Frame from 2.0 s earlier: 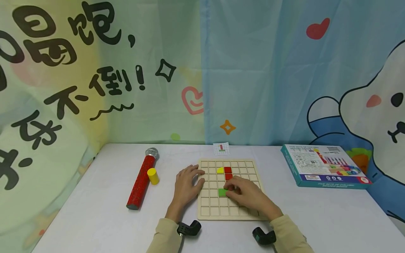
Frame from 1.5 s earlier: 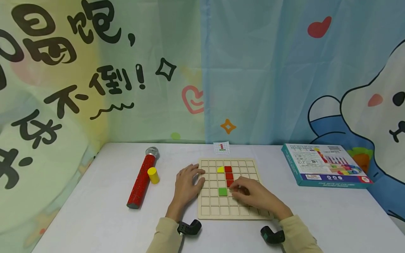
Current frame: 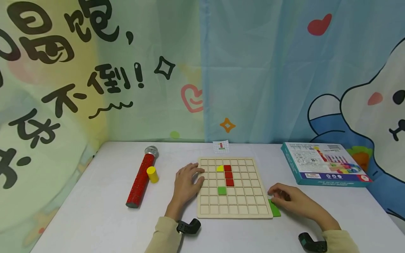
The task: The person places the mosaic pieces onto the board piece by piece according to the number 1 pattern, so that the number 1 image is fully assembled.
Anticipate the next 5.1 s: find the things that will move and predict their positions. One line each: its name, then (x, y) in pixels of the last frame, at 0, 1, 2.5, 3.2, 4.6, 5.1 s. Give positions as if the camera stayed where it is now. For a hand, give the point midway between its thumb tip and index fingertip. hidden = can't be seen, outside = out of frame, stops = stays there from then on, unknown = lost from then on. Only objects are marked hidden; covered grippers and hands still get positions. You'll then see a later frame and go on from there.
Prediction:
green square mosaic tile: (272, 204) (274, 198) (268, 192) (259, 190) (236, 188) (234, 189)
right hand: (272, 195) (278, 194) (271, 187) (263, 184) (240, 183) (239, 183)

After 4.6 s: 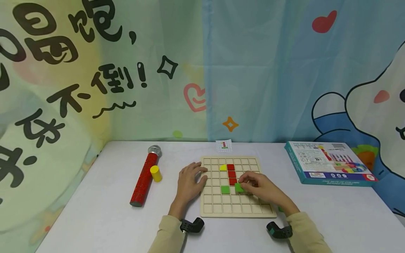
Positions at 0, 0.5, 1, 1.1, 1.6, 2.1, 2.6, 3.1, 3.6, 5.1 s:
right hand: (243, 182) (242, 183) (241, 184) (240, 184) (240, 185) (244, 184) (255, 184) (262, 185) (269, 187) (283, 204)

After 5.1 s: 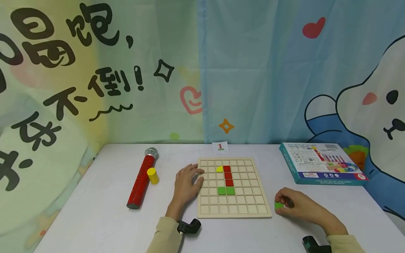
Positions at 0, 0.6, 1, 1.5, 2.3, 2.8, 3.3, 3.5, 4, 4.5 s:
green square mosaic tile: (279, 205) (276, 202) (270, 198) (259, 195) (248, 189) (243, 189) (240, 189) (239, 190) (239, 190) hidden
right hand: (278, 204) (276, 200) (270, 196) (260, 193) (249, 188) (243, 188) (241, 188) stops

